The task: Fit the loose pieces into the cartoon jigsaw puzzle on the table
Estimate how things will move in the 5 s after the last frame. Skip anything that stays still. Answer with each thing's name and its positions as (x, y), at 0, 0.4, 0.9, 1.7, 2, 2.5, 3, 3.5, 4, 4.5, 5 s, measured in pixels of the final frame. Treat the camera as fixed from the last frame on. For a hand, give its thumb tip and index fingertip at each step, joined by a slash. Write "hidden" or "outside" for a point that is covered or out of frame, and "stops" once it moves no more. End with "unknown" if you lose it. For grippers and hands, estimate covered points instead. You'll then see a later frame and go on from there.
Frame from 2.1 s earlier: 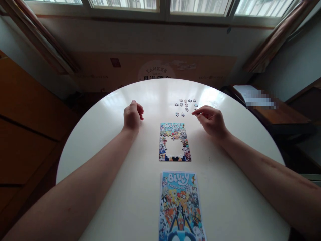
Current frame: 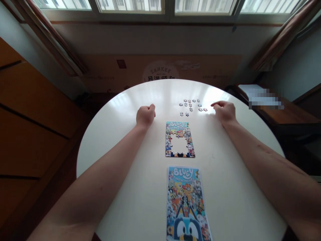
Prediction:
right hand: (215, 108)/(211, 105) (213, 108)/(208, 106) (214, 107)/(209, 106) (214, 107)/(208, 106) (213, 107)/(207, 106) (212, 107)/(207, 107) (213, 107)/(208, 106) (213, 106)/(208, 106) (213, 107)/(208, 106) (213, 105)/(209, 102) (208, 106)/(202, 104)

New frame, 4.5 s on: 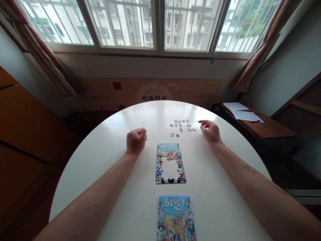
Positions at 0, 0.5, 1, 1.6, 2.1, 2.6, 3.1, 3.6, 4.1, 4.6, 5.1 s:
small jigsaw piece: (176, 121) (176, 121) (176, 121) (176, 121) (176, 121) (177, 122) (171, 114) (167, 150) (167, 151) (167, 152) (167, 154)
left hand: (143, 129)/(146, 140) (143, 129)/(145, 140) (142, 128)/(144, 139) (141, 128)/(143, 139) (140, 128)/(144, 139) (143, 128)/(146, 140) (142, 127)/(146, 139) (153, 127)/(155, 137) (169, 155)/(171, 150) (165, 154)/(169, 150) (168, 157)/(170, 152)
right hand: (202, 126)/(199, 122) (198, 127)/(192, 125) (197, 127)/(192, 125) (196, 126)/(192, 123) (178, 120)/(177, 119) (178, 123)/(177, 121) (171, 117)/(173, 116) (168, 150)/(170, 150) (169, 150)/(170, 151) (170, 153)/(170, 152) (172, 155)/(171, 152)

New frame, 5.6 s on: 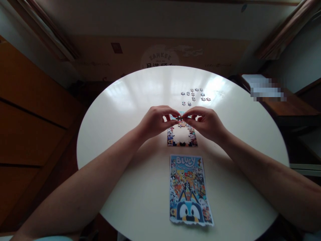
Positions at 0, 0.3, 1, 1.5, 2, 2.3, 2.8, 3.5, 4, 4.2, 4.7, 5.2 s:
small jigsaw piece: (180, 118) (178, 118) (184, 114) (176, 116) (175, 116) (176, 116) (174, 122) (172, 107) (179, 114) (180, 115) (180, 115) (188, 95)
left hand: (179, 122)/(181, 118) (179, 123)/(178, 119) (168, 113)/(171, 111) (174, 119)/(176, 119) (174, 119)/(176, 119) (172, 118)/(174, 119) (169, 122)/(172, 125) (168, 110)/(170, 111) (174, 115)/(177, 116) (175, 115)/(178, 116) (173, 117)/(175, 116) (159, 107)/(161, 108)
right hand: (183, 119)/(181, 119) (182, 120)/(180, 118) (186, 116)/(183, 113) (180, 120)/(178, 116) (178, 120)/(178, 116) (178, 120)/(178, 117) (183, 122)/(180, 123) (191, 109)/(188, 110) (186, 117)/(182, 115) (185, 118)/(182, 117) (184, 118)/(181, 119) (191, 97)/(190, 99)

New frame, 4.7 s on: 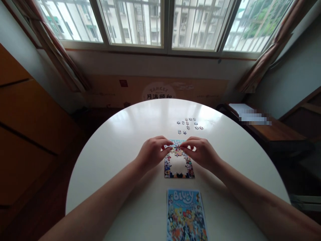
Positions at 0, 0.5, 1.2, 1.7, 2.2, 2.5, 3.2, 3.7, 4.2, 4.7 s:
small jigsaw piece: (178, 147) (184, 126) (177, 126) stops
left hand: (171, 147)/(174, 146) (159, 137)/(161, 137) stops
right hand: (182, 148)/(179, 149) (188, 127)/(186, 128) (207, 111)/(206, 111) (207, 125)/(204, 124) (208, 126)/(202, 125) (208, 126)/(202, 124) (199, 120)/(196, 120) (190, 122)/(189, 122) (185, 120)/(185, 119) (182, 117)/(184, 116)

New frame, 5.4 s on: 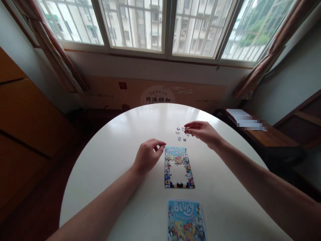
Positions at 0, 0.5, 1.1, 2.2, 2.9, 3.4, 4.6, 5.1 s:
small jigsaw piece: (184, 129) (187, 146) (186, 148) (216, 129) (211, 135) hidden (184, 159) (184, 158)
left hand: (164, 145)/(167, 146) (171, 150)/(174, 149) (169, 148)/(172, 148) (164, 144)/(165, 145) (166, 145)/(168, 145) (167, 146)/(169, 145) (181, 160)/(181, 158) (180, 161)/(182, 159)
right hand: (184, 130)/(183, 127) (186, 145)/(185, 142) (185, 147)/(185, 143) (217, 128)/(218, 126) (212, 133)/(212, 129) unknown

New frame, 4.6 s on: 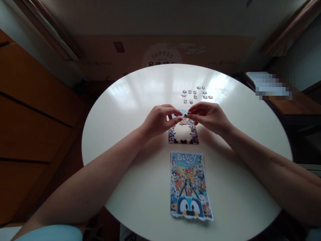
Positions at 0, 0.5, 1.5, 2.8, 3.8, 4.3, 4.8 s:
small jigsaw piece: (186, 116) (185, 115) (180, 117) (176, 122) (179, 122) stops
left hand: (182, 118)/(183, 117) (182, 120)/(183, 119) (177, 118)/(179, 119) (170, 122)/(175, 123) (166, 122)/(178, 125) stops
right hand: (187, 118)/(188, 114) (186, 119)/(189, 115) (192, 115)/(190, 115) (183, 124)/(177, 125) (189, 122)/(181, 125) (190, 122)/(183, 126) (195, 123)/(183, 128)

